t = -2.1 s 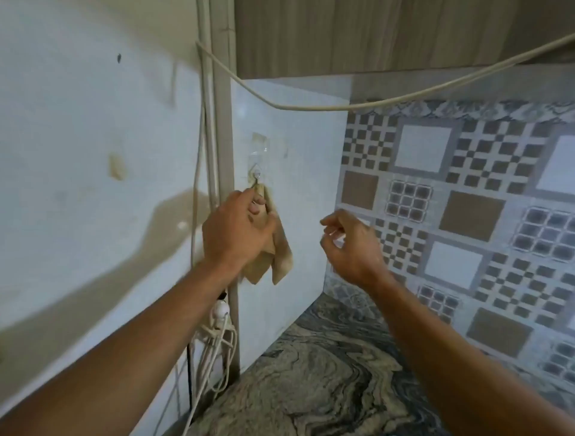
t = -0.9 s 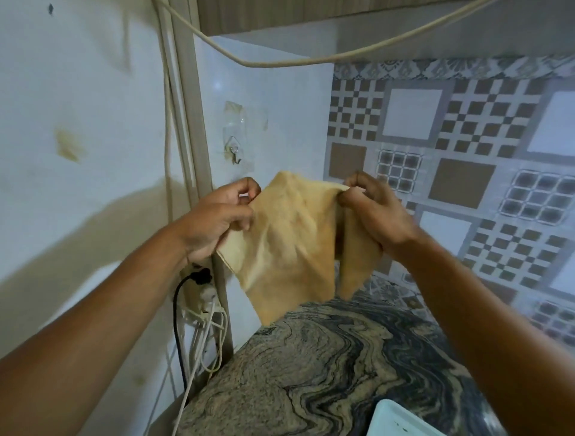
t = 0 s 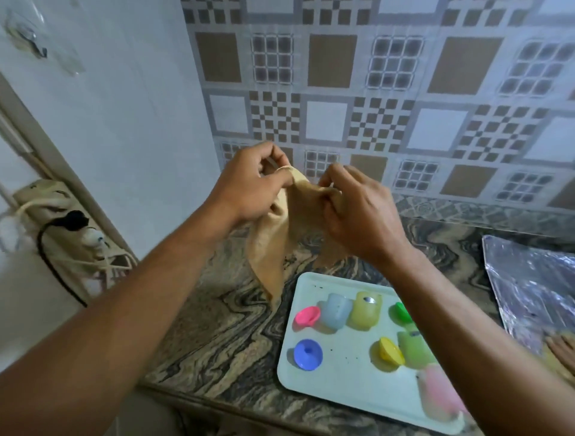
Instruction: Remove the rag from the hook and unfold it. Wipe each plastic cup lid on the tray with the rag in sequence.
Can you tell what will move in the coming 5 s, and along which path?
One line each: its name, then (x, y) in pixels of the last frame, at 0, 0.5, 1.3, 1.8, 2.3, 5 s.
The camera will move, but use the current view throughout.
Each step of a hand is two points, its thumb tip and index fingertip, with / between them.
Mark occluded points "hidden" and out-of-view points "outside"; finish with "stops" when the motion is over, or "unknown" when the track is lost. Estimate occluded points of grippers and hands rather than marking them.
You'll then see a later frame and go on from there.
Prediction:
tan rag: (289, 220) (343, 265) (390, 359) (389, 383) (389, 395) (413, 309)
pale blue plastic cup: (336, 311) (336, 311) (336, 311) (336, 311) (336, 311) (379, 282)
left hand: (289, 176)/(288, 175) (348, 210)/(356, 214) (383, 350)/(396, 314) (386, 343)/(387, 324) (347, 300)/(356, 294) (394, 306)/(380, 255)
right hand: (328, 197)/(327, 188) (344, 258)/(347, 245) (372, 322)/(366, 317) unknown

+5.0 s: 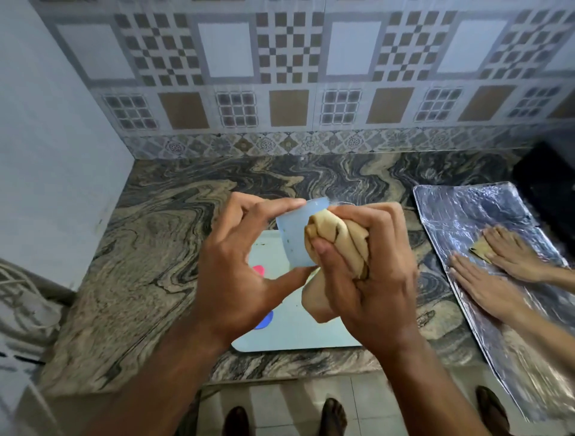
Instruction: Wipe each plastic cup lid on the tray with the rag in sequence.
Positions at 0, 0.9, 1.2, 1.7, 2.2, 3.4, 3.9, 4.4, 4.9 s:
tan rag: (334, 256) (335, 254) (335, 253) (336, 269) (335, 242) (339, 225) (332, 245) (322, 271) (328, 244)
pale blue plastic cup: (300, 233) (287, 208) (290, 222) (278, 205) (287, 215) (270, 207) (278, 211) (265, 205) (280, 215)
left hand: (316, 257)/(295, 204) (305, 248)/(258, 181) (304, 248)/(274, 192) (298, 245)/(240, 185) (307, 247)/(273, 186) (286, 245)/(231, 188) (296, 239)/(250, 180) (288, 246)/(229, 178) (290, 251)/(248, 188)

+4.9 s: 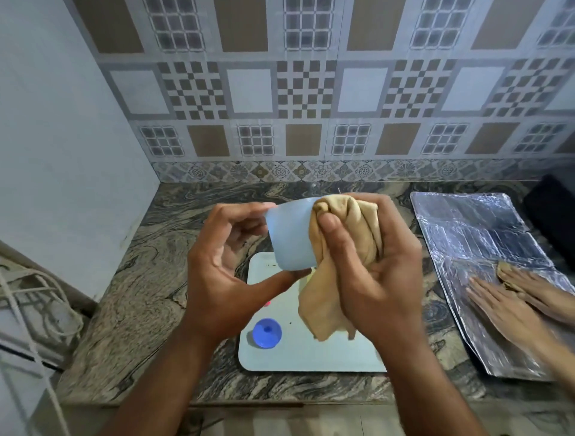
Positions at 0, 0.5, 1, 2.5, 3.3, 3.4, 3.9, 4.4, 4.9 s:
tan rag: (334, 261) (339, 262) (343, 264) (322, 313) (360, 317) (360, 321) (326, 310) (325, 285) (324, 290)
pale blue plastic cup: (293, 234) (277, 235) (264, 232) (187, 339) (213, 325) stops
blue spouted cup lid: (266, 333) (266, 333) (266, 333) (266, 333) (263, 316) (270, 310) (289, 276) (289, 288) (284, 269)
left hand: (301, 266)/(267, 211) (293, 270)/(268, 203) (260, 225)/(292, 209) (223, 352)/(210, 318) (268, 329)/(266, 330) (266, 320)/(265, 324) (271, 287)/(279, 283) (271, 282)/(276, 292) (266, 262)/(279, 259)

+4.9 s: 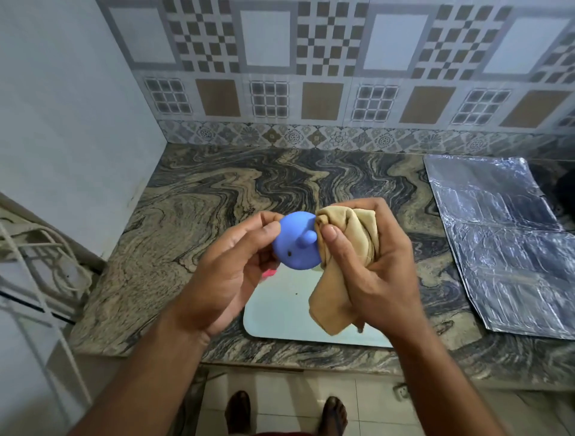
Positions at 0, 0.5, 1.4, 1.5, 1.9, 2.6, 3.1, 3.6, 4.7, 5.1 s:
tan rag: (340, 265) (352, 235) (352, 256) (352, 256) (359, 250) (353, 255) (370, 253) (328, 268) (315, 292) (347, 286)
blue spouted cup lid: (297, 240) (310, 253) (314, 225) (320, 223) (321, 258) (311, 221) (303, 224) (288, 239) (212, 300) (216, 299)
left hand: (278, 231)/(292, 228) (307, 268)/(319, 242) (314, 223)/(326, 218) (315, 231)/(332, 215) (316, 252)/(325, 253) (313, 234)/(314, 221) (288, 230)/(295, 217) (294, 243)/(280, 227) (214, 301)/(205, 300) (218, 300)/(208, 295)
right hand: (330, 228)/(335, 219) (335, 201)/(347, 195) (350, 214)/(363, 206) (355, 214)/(370, 208) (331, 223)/(341, 209) (331, 222)/(346, 212) (360, 211)/(367, 202) (319, 222)/(326, 218) (303, 254)/(309, 252) (339, 246)/(346, 247)

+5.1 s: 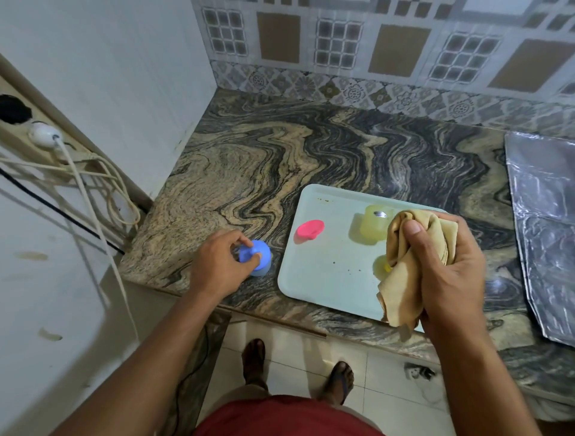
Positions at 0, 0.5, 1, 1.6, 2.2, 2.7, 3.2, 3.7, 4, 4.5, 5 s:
tan rag: (411, 265) (491, 308) (502, 314) (464, 214) (493, 229) (496, 203) (476, 228) (488, 182) (488, 201) (493, 183) (455, 211)
yellow plastic cup: (376, 223) (376, 223) (412, 202) (463, 174) (483, 123) (496, 149) (500, 105) (491, 124) (456, 84) (473, 130) (454, 85)
left hand: (257, 256)/(248, 249) (367, 238)/(376, 200) (393, 228)/(404, 178) (435, 217)/(437, 145) (434, 201)/(394, 121) (443, 210)/(425, 128) (438, 191)/(393, 104) (422, 195)/(412, 104) (404, 179)/(362, 89) (423, 194)/(407, 109) (409, 178)/(369, 87)
right hand: (410, 220)/(415, 222) (506, 269)/(507, 263) (520, 277)/(521, 270) (446, 188)/(467, 169) (529, 173)/(545, 170) (480, 158)/(509, 146) (501, 184)/(524, 168) (494, 115)/(505, 115) (517, 143)/(543, 134) (481, 135)/(524, 117) (469, 157)/(503, 143)

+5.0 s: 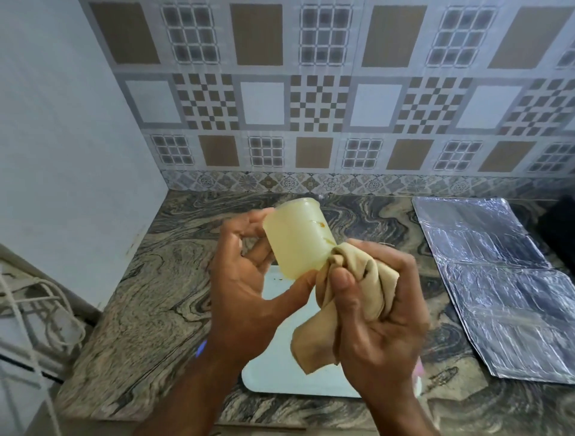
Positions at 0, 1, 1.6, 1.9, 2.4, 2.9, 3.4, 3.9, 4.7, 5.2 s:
tan rag: (341, 301) (365, 300) (363, 279) (368, 300) (363, 285) (341, 306) (350, 293) (356, 295) (336, 309) (353, 328)
yellow plastic cup: (299, 238) (305, 238) (316, 262) (301, 248) (318, 263) (296, 250) (306, 266) (307, 270) (279, 268) (219, 285)
left hand: (316, 273)/(271, 217) (319, 277)/(271, 224) (329, 291)/(296, 231) (314, 285)/(269, 226) (326, 296)/(296, 233) (305, 290)/(276, 229) (318, 274)/(306, 235) (314, 288)/(299, 245) (263, 266)/(303, 242) (232, 304)/(212, 274)
right hand: (342, 261)/(357, 250) (375, 261)/(378, 249) (351, 233)/(359, 230) (377, 252)/(381, 246) (353, 243)/(362, 237) (338, 269)/(344, 256) (348, 247)/(353, 246) (351, 255)/(358, 245) (328, 272)/(337, 261) (347, 287)/(354, 279)

